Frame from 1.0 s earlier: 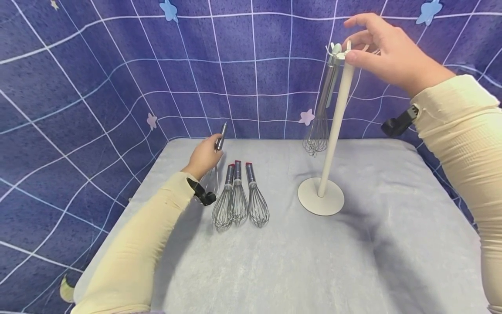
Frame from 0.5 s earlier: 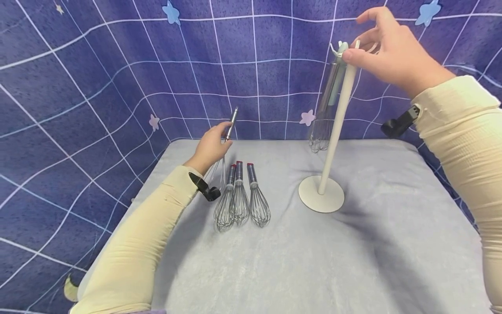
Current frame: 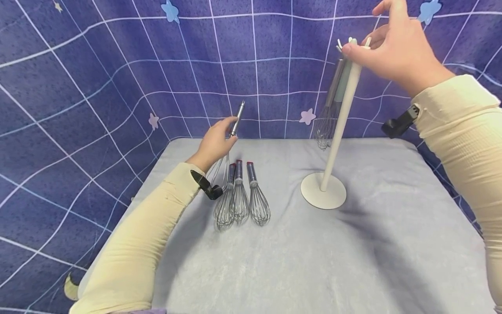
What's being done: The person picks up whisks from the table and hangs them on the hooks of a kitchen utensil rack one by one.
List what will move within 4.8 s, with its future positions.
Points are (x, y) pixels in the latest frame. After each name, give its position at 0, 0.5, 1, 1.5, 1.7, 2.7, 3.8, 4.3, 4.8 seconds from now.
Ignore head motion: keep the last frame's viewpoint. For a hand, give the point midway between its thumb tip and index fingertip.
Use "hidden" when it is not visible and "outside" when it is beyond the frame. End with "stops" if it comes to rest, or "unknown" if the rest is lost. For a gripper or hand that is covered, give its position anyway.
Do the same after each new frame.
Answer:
steel-handled whisk: (229, 142) (234, 137) (249, 122) (270, 113) (279, 110) (302, 110) (324, 112) (327, 114) (330, 113)
left hand: (231, 127) (236, 120) (252, 103) (274, 95) (281, 93) (309, 97) (317, 117) (319, 129) (314, 138)

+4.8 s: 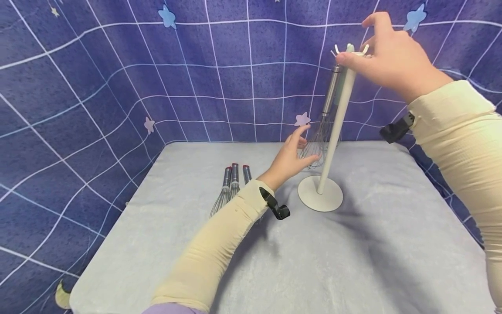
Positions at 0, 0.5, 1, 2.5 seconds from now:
left hand: (309, 140) (284, 139) (250, 142) (204, 162)

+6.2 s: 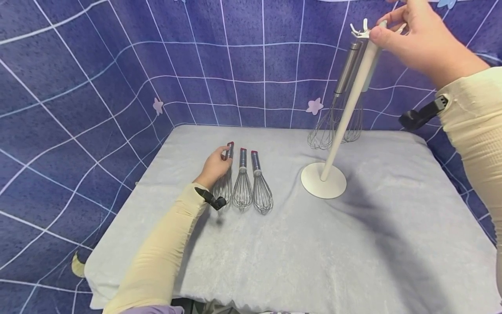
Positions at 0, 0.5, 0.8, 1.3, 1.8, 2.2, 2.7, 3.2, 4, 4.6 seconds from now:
red-capped steel whisk: (225, 173) (225, 160) (230, 152) (243, 137) (260, 128) (282, 115) (307, 102) (333, 97) (336, 102) (349, 105)
left hand: (224, 152) (224, 139) (230, 130) (246, 113) (263, 101) (287, 85) (315, 71) (344, 68) (349, 77) (353, 89)
right hand: (373, 17) (385, 14) (387, 17) stops

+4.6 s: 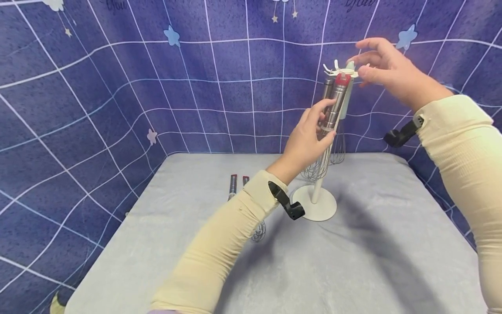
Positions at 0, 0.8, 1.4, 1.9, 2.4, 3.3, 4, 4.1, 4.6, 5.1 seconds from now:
white utensil rack: (329, 145) (327, 145) (327, 145) (334, 139) stops
left hand: (329, 116) (327, 125) (325, 128) (310, 130) (269, 130) (227, 153) (226, 170) (226, 172) (227, 176) (227, 177)
right hand: (351, 59) (340, 59) (344, 58) (350, 54) (357, 52) (356, 53) stops

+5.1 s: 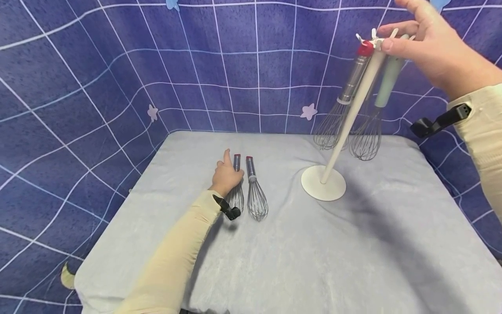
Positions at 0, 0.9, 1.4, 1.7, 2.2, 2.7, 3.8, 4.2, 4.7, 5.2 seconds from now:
red-capped steel whisk: (236, 186) (237, 185) (233, 178) (232, 169) (241, 151) (260, 135) (316, 110) (336, 107) (347, 108) (347, 106)
left hand: (229, 159) (233, 164) (230, 156) (231, 146) (242, 125) (267, 106) (325, 82) (345, 82) (357, 81) (358, 78)
right hand: (381, 23) (380, 22) (384, 21) (390, 24) stops

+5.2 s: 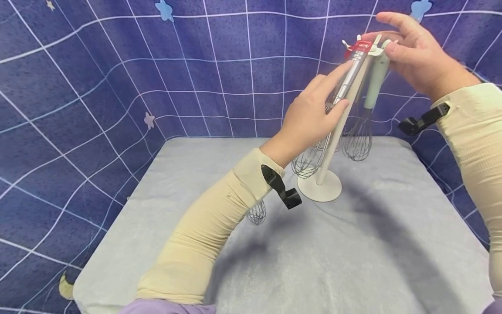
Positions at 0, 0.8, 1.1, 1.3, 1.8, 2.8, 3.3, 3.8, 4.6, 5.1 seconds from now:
red-capped steel whisk: (332, 108) (343, 113) (343, 113) (343, 112) (342, 108) stops
left hand: (345, 82) (345, 96) (341, 102) (340, 108) (337, 116) (334, 116) (332, 120) (276, 121) (244, 143) (245, 159)

